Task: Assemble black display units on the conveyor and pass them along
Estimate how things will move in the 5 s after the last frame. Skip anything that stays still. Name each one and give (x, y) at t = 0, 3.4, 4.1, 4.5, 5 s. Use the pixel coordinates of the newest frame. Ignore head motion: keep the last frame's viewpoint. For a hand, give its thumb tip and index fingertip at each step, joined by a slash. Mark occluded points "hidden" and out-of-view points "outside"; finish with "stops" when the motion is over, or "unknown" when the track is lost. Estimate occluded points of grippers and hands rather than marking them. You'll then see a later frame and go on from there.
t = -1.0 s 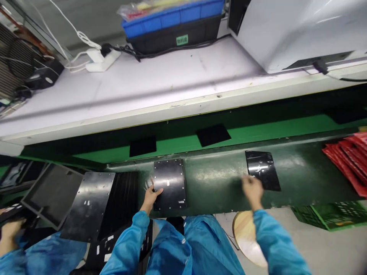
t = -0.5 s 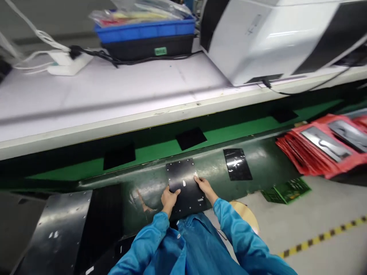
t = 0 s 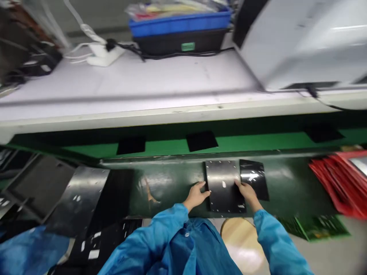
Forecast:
black studded display unit: (225, 186) hidden hidden (218, 183) (218, 183)
glossy black glass panel: (131, 144) (131, 144) (132, 137) (168, 146) (179, 174)
left hand: (208, 192)/(207, 183) (65, 197)/(71, 195) (71, 154)/(72, 150) (109, 168)/(110, 163) (99, 180)/(127, 183)
right hand: (238, 181)/(239, 184) (128, 148)/(130, 145) (101, 134)/(109, 133) (141, 149)/(145, 152) (165, 178)/(167, 183)

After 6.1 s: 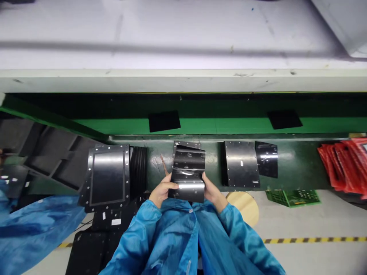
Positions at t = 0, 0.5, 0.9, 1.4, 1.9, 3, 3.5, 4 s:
black studded cover plate: (108, 176) (108, 176) (108, 176) (108, 176) (108, 176) (108, 176) (110, 172) (171, 174)
glossy black glass panel: (188, 175) (188, 164) (186, 164) (186, 163) (187, 167) stops
left hand: (178, 188)/(183, 176) (181, 174)/(177, 170) (175, 175)/(171, 176) (175, 178)/(171, 178) (175, 183)/(171, 180) (177, 150)/(174, 149) (134, 181)/(115, 171) (157, 178)/(155, 172)
right hand: (203, 173)/(194, 180) (192, 156)/(194, 155) (189, 154)/(192, 154) (195, 174)/(200, 168) (198, 183)/(202, 183) (193, 150)/(194, 148) (187, 155)/(186, 157) (183, 163)/(180, 165)

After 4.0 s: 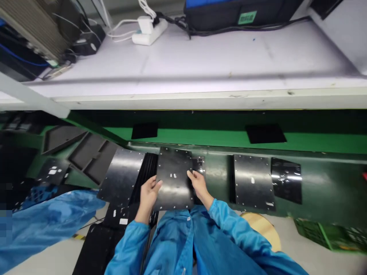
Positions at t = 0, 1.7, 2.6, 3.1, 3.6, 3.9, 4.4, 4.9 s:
black studded cover plate: (174, 180) (248, 178) stops
black studded cover plate: (122, 176) (122, 169) (177, 175) (169, 167) (148, 169) (129, 171) (135, 166) (128, 171)
black slotted frame: hidden hidden (180, 175) (178, 168) (194, 169) (193, 166) stops
glossy black glass panel: (144, 131) (144, 131) (144, 131) (144, 131) (144, 131) (144, 131) (126, 123) (106, 114)
left hand: (160, 182)/(160, 176) (118, 170)/(107, 170) (176, 180)/(180, 174) (163, 172)/(166, 175) (127, 168)/(131, 174) (108, 167)/(111, 173) (110, 174)/(111, 172) (107, 168)/(108, 164)

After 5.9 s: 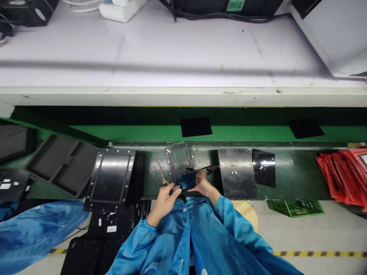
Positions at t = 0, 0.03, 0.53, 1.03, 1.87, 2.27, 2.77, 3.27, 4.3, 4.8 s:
black studded cover plate: (111, 178) (111, 178) (111, 178) (111, 178) (111, 178) (111, 178) (111, 178) (111, 178) (135, 181) (182, 176)
glossy black glass panel: (192, 178) (191, 178) (183, 168) (183, 164) (180, 174) (181, 174) (183, 175) (184, 176) (181, 176) hidden
left hand: (180, 189)/(180, 188) (180, 189)/(180, 188) (178, 174)/(176, 173) (175, 182)/(170, 179) (172, 194)/(168, 191) (172, 194)/(168, 191) (174, 159)/(172, 154) unknown
right hand: (198, 169)/(190, 176) (193, 169)/(186, 176) (184, 161)/(186, 162) (182, 158)/(186, 156) (192, 190)/(197, 191) (191, 192)/(196, 193) (191, 158)/(193, 154) (192, 156)/(194, 153) (144, 173)/(147, 175) (194, 172)/(193, 173)

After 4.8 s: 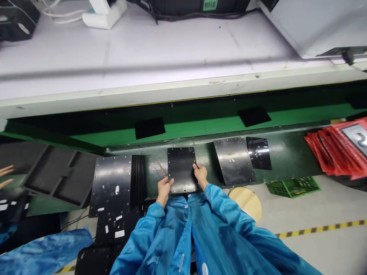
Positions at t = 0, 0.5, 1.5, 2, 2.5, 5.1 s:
black studded cover plate: (182, 170) (180, 173) (217, 163) (239, 158) stops
black studded cover plate: (111, 186) (111, 186) (111, 186) (111, 186) (125, 180) (119, 179)

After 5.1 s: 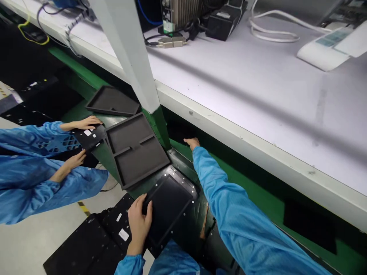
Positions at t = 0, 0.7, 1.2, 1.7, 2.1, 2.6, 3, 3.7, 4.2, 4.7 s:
glossy black glass panel: hidden (236, 244) (223, 245) (225, 240) (222, 239) (222, 233) (219, 232) (224, 248) (226, 246) (230, 254)
left hand: (150, 203)/(147, 196) (245, 265)/(237, 251) outside/(229, 261) outside/(206, 261) (210, 258)/(205, 247) (206, 253)/(200, 249) (203, 255)/(198, 252) (222, 233)/(218, 220) (229, 222)/(225, 213) (176, 232)/(171, 211)

